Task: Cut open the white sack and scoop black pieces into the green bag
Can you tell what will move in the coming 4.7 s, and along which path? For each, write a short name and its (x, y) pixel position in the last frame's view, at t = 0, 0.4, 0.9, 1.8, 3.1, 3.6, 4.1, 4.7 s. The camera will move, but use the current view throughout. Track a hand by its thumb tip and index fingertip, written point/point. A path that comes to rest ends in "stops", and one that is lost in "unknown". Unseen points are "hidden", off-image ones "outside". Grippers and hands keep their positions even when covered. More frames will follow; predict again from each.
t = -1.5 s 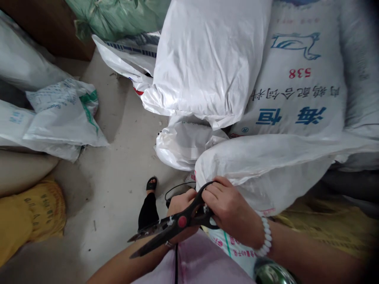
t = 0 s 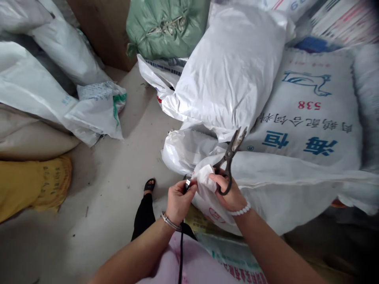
black scissors: (229, 155) (232, 161) (226, 173) (221, 192) (236, 160) (248, 161) (235, 184) (243, 207)
white sack with red print: (272, 189) (269, 192) (273, 198) (270, 202) (281, 204) (287, 201) (270, 176) (267, 170)
black cable with plug: (187, 184) (189, 187) (188, 184) (181, 199) (194, 178) (196, 175) (201, 184) (201, 191)
left hand: (197, 185)/(196, 184) (199, 187)/(197, 186) (196, 186)/(196, 186) (189, 201)/(190, 204) (205, 182)/(203, 179) (207, 178)/(202, 177) (204, 187)/(209, 186) (200, 193)/(208, 193)
right hand: (210, 175)/(208, 173) (212, 182)/(211, 180) (206, 191)/(209, 190) (202, 201)/(205, 200) (216, 183)/(218, 181) (232, 172)/(236, 170) (219, 181)/(215, 189) (217, 195)/(212, 200)

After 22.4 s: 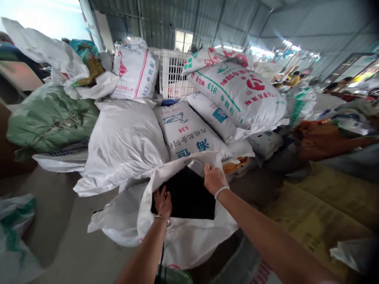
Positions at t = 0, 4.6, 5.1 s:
white sack with red print: (185, 211) (182, 222) (182, 222)
steel bowl: (198, 168) outside outside
bright green plastic bag: (175, 276) outside outside
left hand: (168, 193)/(165, 187) outside outside
right hand: (211, 175)/(208, 167) outside outside

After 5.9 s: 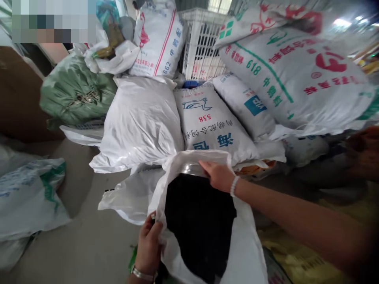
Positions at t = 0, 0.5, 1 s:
white sack with red print: (201, 221) (208, 207) (200, 208)
steel bowl: (193, 170) (203, 180) (201, 193)
left hand: (161, 221)/(160, 213) (177, 216)/(172, 202) (169, 216)/(161, 206)
right hand: (208, 174)/(199, 163) (213, 187)/(203, 182) (210, 197)/(206, 196)

